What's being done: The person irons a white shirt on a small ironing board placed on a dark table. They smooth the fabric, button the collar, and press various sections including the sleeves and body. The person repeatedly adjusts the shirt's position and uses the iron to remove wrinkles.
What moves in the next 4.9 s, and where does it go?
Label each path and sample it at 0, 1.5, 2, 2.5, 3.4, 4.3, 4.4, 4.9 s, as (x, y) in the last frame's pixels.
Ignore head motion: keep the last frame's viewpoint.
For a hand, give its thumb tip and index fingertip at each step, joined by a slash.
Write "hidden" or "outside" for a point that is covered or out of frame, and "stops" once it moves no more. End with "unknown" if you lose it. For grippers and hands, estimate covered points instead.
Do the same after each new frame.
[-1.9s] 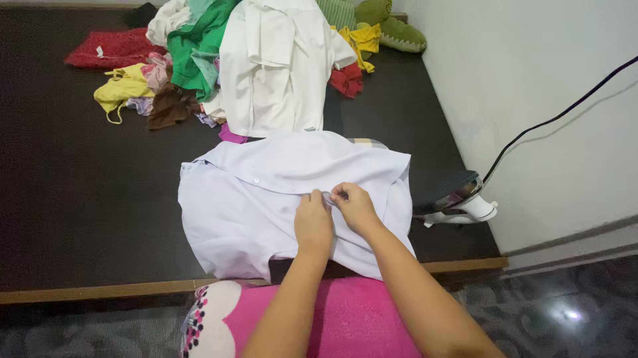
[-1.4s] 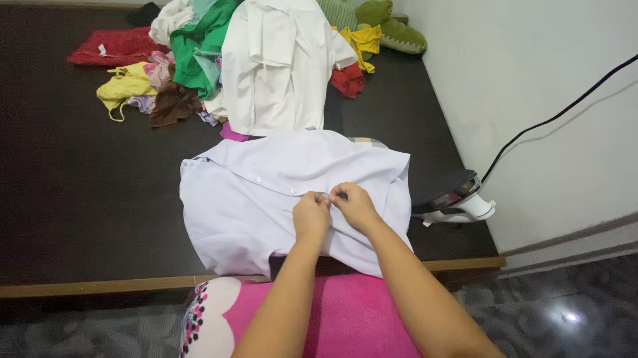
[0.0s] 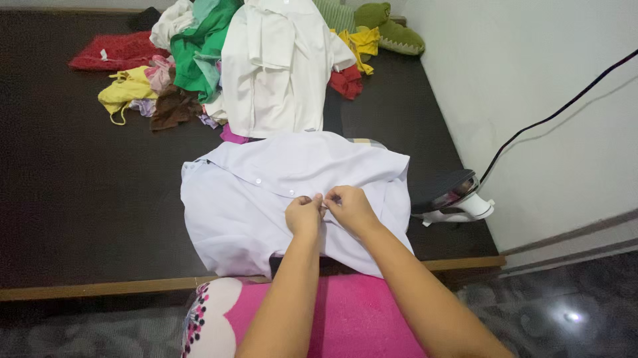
pale lavender-white button-up shirt: (294, 197) (297, 206) (297, 214) (325, 82) (306, 198) (301, 200) (302, 199) (302, 193)
left hand: (319, 195)/(316, 203) (208, 248)/(201, 254) (183, 243)/(188, 256) (157, 9)/(173, 12) (245, 223)/(239, 209) (237, 230)/(237, 207) (239, 228)/(237, 207) (244, 211)/(226, 187)
right hand: (327, 202)/(328, 201) (391, 272)/(397, 252) (457, 254)/(456, 240) outside (394, 237)/(403, 223) (317, 239)/(322, 216) (317, 245)/(322, 221) (368, 215)/(378, 208)

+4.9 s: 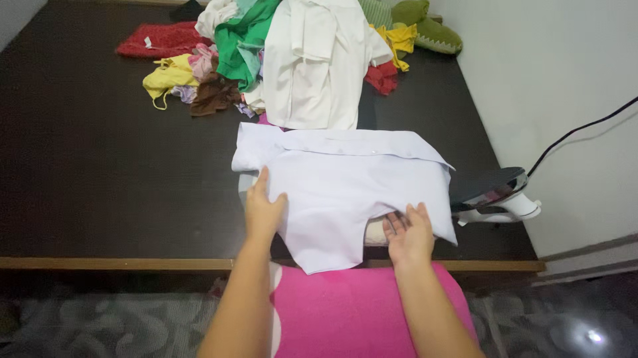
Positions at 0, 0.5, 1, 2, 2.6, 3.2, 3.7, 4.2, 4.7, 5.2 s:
pale lavender-white button-up shirt: (341, 185) (348, 189) (342, 187) (347, 189) (321, 181) (329, 192) (337, 212) (343, 200) (321, 181) (320, 179)
white and chrome electric iron: (496, 199) (496, 199) (496, 199) (495, 204) (352, 205) (315, 188) (307, 182) (310, 191) (346, 195) (343, 199)
left hand: (283, 199)/(267, 174) (286, 213)/(276, 192) (374, 236)/(378, 229) (286, 209)/(281, 198) (265, 205)/(265, 183) (262, 205)/(260, 179) (260, 200)/(258, 183) (248, 198)/(247, 187) (268, 194)/(261, 196) (265, 192)/(259, 196)
right hand: (408, 211)/(416, 205) (428, 206)/(437, 197) (431, 221)/(448, 207) (491, 209)/(494, 205) (351, 207)/(350, 182) (315, 195)/(313, 172) (306, 188)/(306, 167) (313, 198)/(306, 175) (346, 205)/(340, 186) (342, 209)/(337, 186)

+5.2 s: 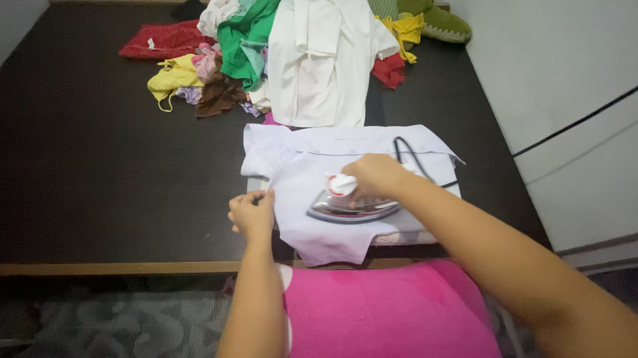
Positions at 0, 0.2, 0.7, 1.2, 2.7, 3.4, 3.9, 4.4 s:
pale lavender-white button-up shirt: (329, 177) (349, 186) (348, 183) (347, 184) (333, 181) (346, 187) (346, 207) (343, 208)
white and chrome electric iron: (355, 200) (329, 202) (321, 199) (319, 200) (373, 202) (328, 204) (334, 181) (336, 175)
right hand: (353, 209)/(347, 185) (330, 209)/(327, 187) (322, 208)/(315, 183) (318, 206)/(314, 183) (371, 210)/(365, 186) (329, 209)/(324, 183) (326, 182)/(330, 161) (326, 175)/(334, 156)

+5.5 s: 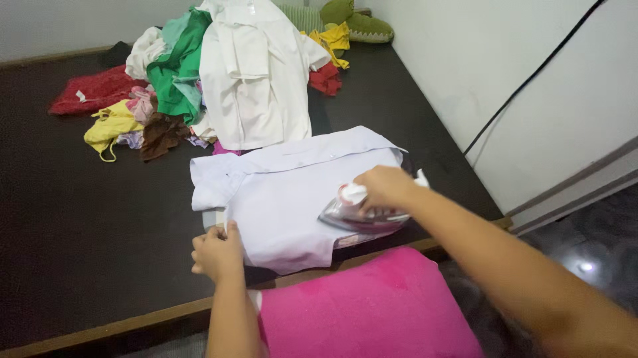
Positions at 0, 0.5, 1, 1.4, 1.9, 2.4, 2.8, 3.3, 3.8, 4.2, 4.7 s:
pale lavender-white button-up shirt: (297, 199) (302, 196) (301, 198) (294, 199) (300, 217) (298, 198) (306, 200) (307, 203) (305, 197) (306, 198) (302, 188)
white and chrome electric iron: (367, 211) (366, 221) (362, 177) (351, 191) (289, 189) (376, 190) (463, 176) (452, 175) stops
left hand: (232, 226)/(228, 236) (292, 213)/(276, 190) (291, 219)/(272, 196) (249, 224)/(236, 212) (231, 223)/(226, 224) (240, 231)/(231, 240) (242, 243)/(235, 247) (243, 245)/(245, 251) (252, 243)/(217, 227) (255, 229)/(253, 210) (268, 213)/(246, 179)
right hand: (364, 217)/(364, 198) (361, 228)/(357, 204) (349, 180)/(351, 150) (345, 191)/(342, 179) (283, 190)/(287, 171) (372, 187)/(371, 170) (473, 180)/(476, 165) (458, 182)/(468, 169) (457, 197)/(465, 193) (323, 239)/(322, 220) (332, 197)/(327, 172)

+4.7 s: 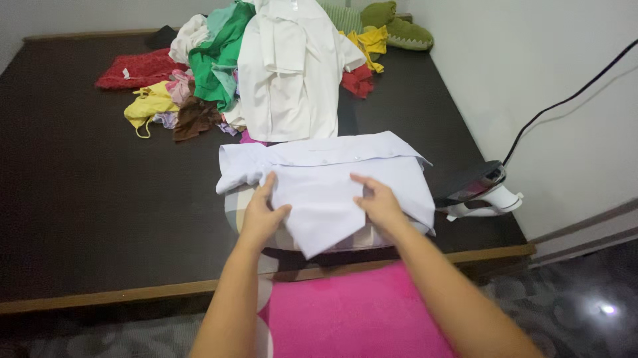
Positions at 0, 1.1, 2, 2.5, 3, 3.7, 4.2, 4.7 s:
pale lavender-white button-up shirt: (325, 187) (326, 183) (325, 177) (326, 178) (326, 180) (317, 175) (313, 183) (310, 179)
white and chrome electric iron: (480, 194) (480, 194) (480, 194) (480, 194) (475, 189) (309, 220) (365, 209) (335, 207)
left hand: (290, 208)/(272, 172) (292, 212)/(288, 189) (332, 217)/(323, 192) (293, 215)/(291, 201) (279, 197)/(268, 197) (270, 196)/(266, 196) stops
right hand: (354, 199)/(351, 175) (353, 229)/(353, 217) (341, 217)/(339, 191) (521, 232)/(552, 225) (479, 193)/(486, 188) (312, 224)/(312, 201) (370, 209)/(378, 188) (337, 206)/(344, 185)

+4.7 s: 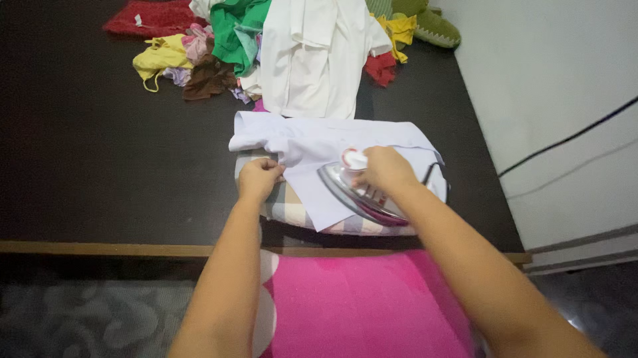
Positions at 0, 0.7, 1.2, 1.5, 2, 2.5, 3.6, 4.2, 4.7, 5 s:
pale lavender-white button-up shirt: (329, 157) (332, 157) (330, 155) (327, 155) (335, 160) (345, 154) (342, 157) (347, 157) (370, 162) (366, 173)
white and chrome electric iron: (367, 190) (376, 194) (346, 198) (345, 199) (348, 216) (336, 188) (513, 189) (500, 195) (517, 194) (517, 194)
left hand: (283, 168)/(280, 169) (281, 169)/(277, 171) (280, 167)/(278, 168) (279, 165)/(277, 167) (278, 166)/(276, 166) (278, 167)/(276, 165) (305, 181)/(291, 184) (310, 182)/(307, 187) (386, 238)/(373, 240) (340, 242)/(349, 234)
right hand: (356, 188)/(366, 168) (366, 190)/(375, 171) (342, 198)/(340, 173) (341, 201)/(337, 177) (347, 214)/(345, 191) (328, 189)/(336, 167) (513, 198)/(526, 185) (497, 206)/(514, 197) (428, 238)/(437, 226) (380, 254)/(376, 216)

